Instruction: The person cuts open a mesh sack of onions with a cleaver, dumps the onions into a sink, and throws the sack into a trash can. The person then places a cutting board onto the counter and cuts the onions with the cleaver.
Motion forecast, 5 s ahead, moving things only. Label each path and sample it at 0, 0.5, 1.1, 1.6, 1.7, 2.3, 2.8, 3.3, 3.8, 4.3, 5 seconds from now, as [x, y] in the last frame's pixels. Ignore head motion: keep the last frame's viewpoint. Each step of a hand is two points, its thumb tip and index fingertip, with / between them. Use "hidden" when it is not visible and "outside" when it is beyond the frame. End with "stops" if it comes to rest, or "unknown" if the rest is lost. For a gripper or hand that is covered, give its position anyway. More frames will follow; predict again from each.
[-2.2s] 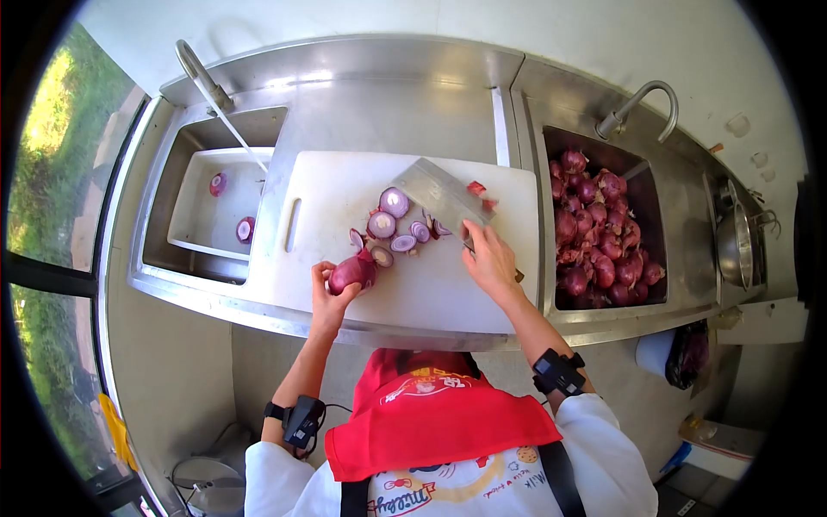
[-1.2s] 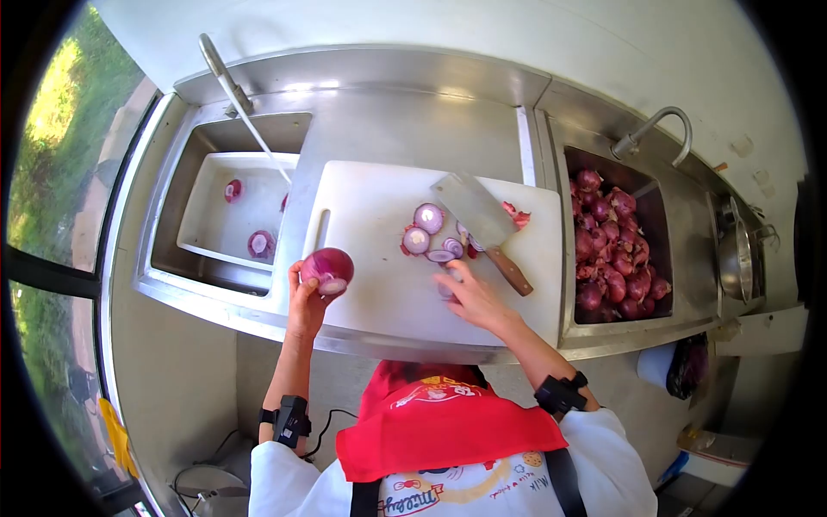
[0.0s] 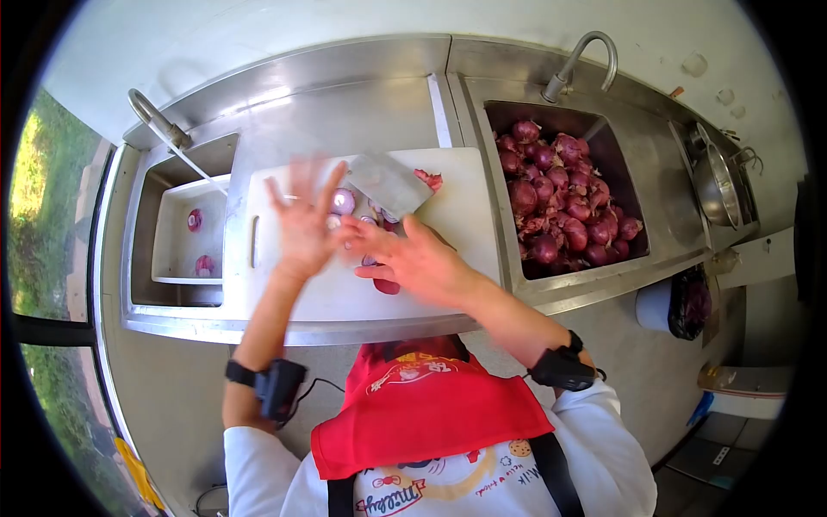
left hand: [345, 216]/[334, 166] [350, 457]/[342, 482] [353, 398]/[371, 366] [331, 368]/[338, 324] [327, 366]/[327, 322] [318, 337]/[315, 288] [310, 328]/[301, 295] [315, 324]/[305, 298] [300, 289]/[280, 258] [387, 285]/[386, 277] [403, 264]/[401, 245]
right hand: [407, 225]/[347, 227] [764, 346]/[717, 351] [707, 345]/[690, 346] [700, 333]/[671, 363] [699, 318]/[664, 358] [325, 384]/[212, 297] unknown

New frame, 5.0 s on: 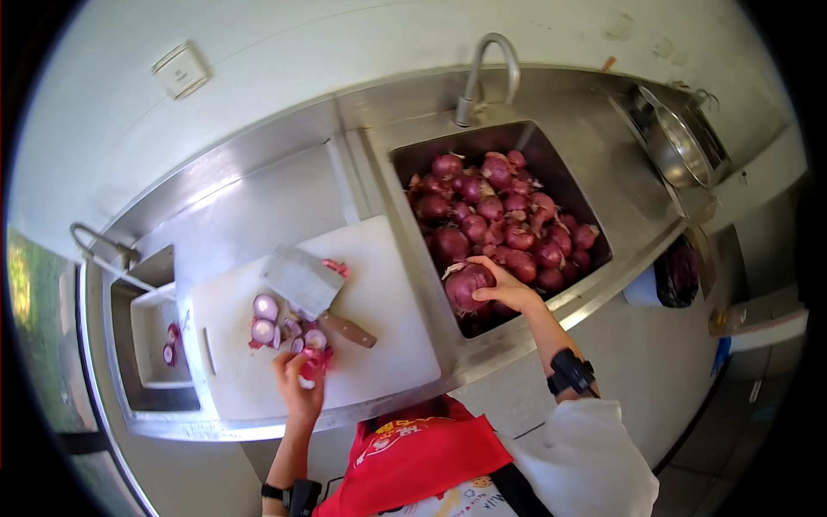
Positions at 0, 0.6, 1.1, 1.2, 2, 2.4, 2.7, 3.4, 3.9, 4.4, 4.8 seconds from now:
cleaver with wooden handle: [310, 287] [304, 285] [268, 324] [264, 361] [256, 360] [253, 349] [273, 341] [245, 376] [242, 375] [233, 365] [274, 344]
large red onion: [468, 286] [252, 388] [239, 386] [236, 387] [260, 369] [258, 367] [253, 376] [257, 388] [256, 381] [253, 382] [257, 400]
left hand: [319, 370]/[309, 357] [261, 399]/[231, 381] [247, 398]/[216, 380] [244, 398]/[215, 383] [262, 376]/[237, 368] [258, 373]/[237, 367] [249, 394]/[232, 367] [261, 404]/[239, 387] [261, 393]/[236, 380] [260, 395]/[234, 382] [266, 412]/[234, 396]
right hand: [473, 299]/[465, 265] [340, 338]/[321, 315] [294, 370]/[295, 358] [285, 385]/[283, 373] [293, 389]/[287, 376] [273, 373]/[273, 362] [286, 363]/[284, 352] [283, 388]/[271, 378] [282, 391]/[274, 381] [264, 382]/[261, 374] [294, 367]/[292, 355]

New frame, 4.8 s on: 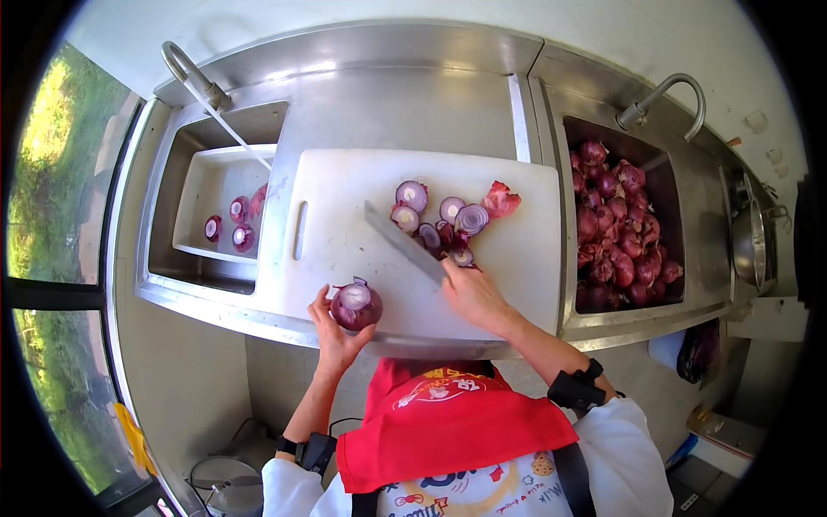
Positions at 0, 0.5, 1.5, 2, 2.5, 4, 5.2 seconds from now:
cleaver with wooden handle: [408, 248] [397, 255] [392, 267] [399, 265] [473, 275] [567, 238] [537, 226]
large red onion: [355, 306] [365, 282] [240, 242] [241, 233] stops
piece of red onion skin: [456, 274] [456, 274] [456, 274] [456, 274] [456, 274] [448, 244] [431, 249]
left hand: [370, 324]/[336, 294] [382, 293]/[343, 279] [239, 235]/[229, 247] unknown
right hand: [445, 282]/[443, 268] [445, 307]/[442, 288] [426, 312]/[429, 296] [440, 309]/[439, 289] [518, 315]/[511, 298] [573, 284]/[574, 276] [620, 272]/[638, 263]

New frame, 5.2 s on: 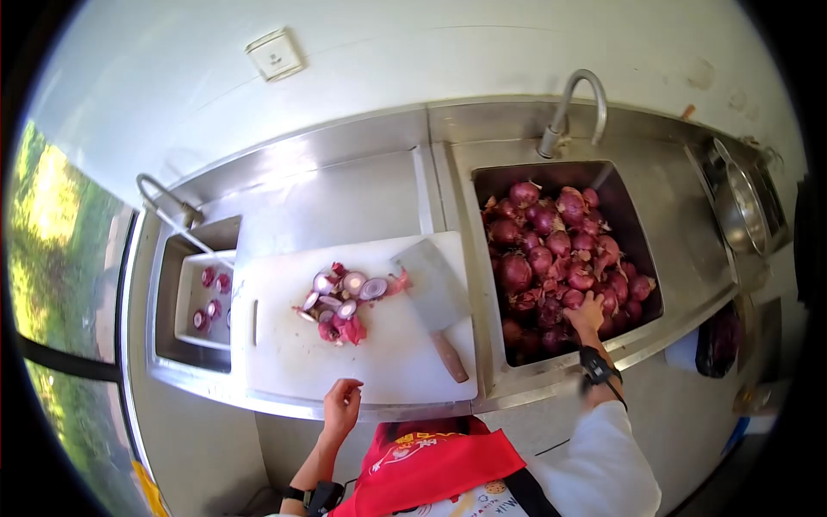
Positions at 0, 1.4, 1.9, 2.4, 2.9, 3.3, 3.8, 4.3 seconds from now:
cleaver with wooden handle: [434, 295] [388, 298] [315, 340] [300, 351] [280, 335] [293, 336] [306, 328] [289, 335]
red onion with loose skin: [578, 305] [275, 355] [278, 350] [278, 347] [277, 344] [276, 353] [272, 346] [281, 348]
left hand: [356, 391]/[359, 385] [283, 364]/[268, 343] [285, 363]/[269, 347] [286, 355]/[270, 344] [284, 345]/[271, 340] [277, 359]/[259, 340] [279, 356]/[265, 336] [263, 336]/[270, 341]
right hand: [568, 310]/[589, 295] [380, 355]/[386, 344] [335, 371]/[337, 365] [326, 380]/[326, 371] [310, 371]/[310, 362] [318, 360]/[319, 353] [328, 363]/[330, 350] [315, 367]/[315, 355]

